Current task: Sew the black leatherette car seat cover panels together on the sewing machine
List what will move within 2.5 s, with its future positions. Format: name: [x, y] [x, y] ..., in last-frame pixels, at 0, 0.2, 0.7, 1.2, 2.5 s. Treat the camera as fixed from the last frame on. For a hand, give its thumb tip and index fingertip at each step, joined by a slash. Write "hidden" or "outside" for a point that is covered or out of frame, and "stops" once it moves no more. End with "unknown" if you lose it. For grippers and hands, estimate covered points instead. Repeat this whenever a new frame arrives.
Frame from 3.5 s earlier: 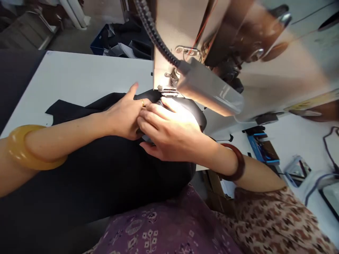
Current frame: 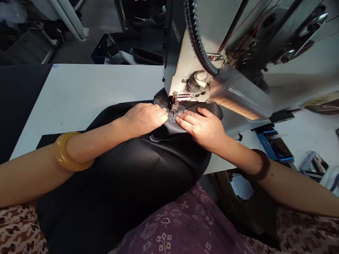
right hand: [188, 124]/[177, 119] [188, 118]/[176, 114] [175, 133]/[177, 125] [183, 125]/[177, 122] [178, 124]/[177, 122]

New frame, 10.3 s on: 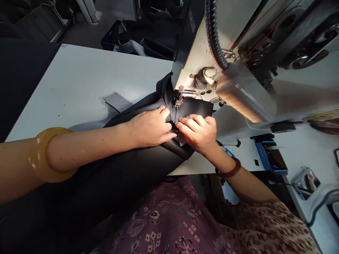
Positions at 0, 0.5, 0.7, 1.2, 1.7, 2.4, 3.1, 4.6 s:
black leatherette seat cover: [119, 169] [116, 166] [118, 159] [118, 155] [120, 154] [114, 158] [117, 157] [155, 115]
left hand: [173, 135]/[165, 128] [174, 139]/[167, 127] [173, 134]/[167, 119] [169, 132]/[165, 119] [168, 131]/[167, 118] [167, 132]/[164, 118] [168, 132]/[166, 118] [151, 126]/[160, 131]
right hand: [180, 125]/[177, 124] [184, 121]/[178, 120] [185, 116]/[179, 115] [185, 116]/[177, 113] [185, 115]/[177, 110] [188, 115]/[182, 114] [188, 116]/[181, 114] [162, 134]/[176, 136]

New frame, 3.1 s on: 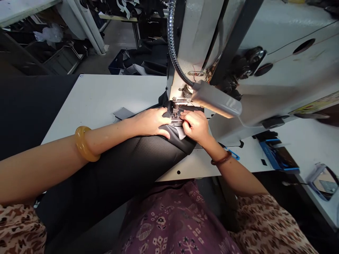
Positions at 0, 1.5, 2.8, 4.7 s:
black leatherette seat cover: [127, 161] [157, 122] [170, 129] [174, 127]
left hand: [170, 137]/[167, 124] [154, 132]/[162, 136] [163, 136]/[173, 125] [166, 128]/[173, 119]
right hand: [186, 121]/[179, 120] [163, 137]/[175, 138] [177, 128]/[174, 126] unknown

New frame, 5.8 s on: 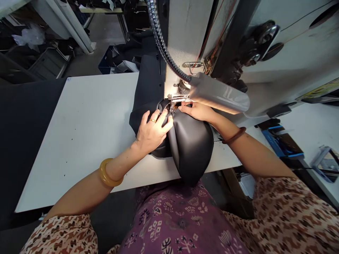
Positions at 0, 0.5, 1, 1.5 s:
right hand: [177, 108]/[179, 109] [179, 106]/[181, 110] [179, 107]/[180, 110] [181, 129]/[178, 122]

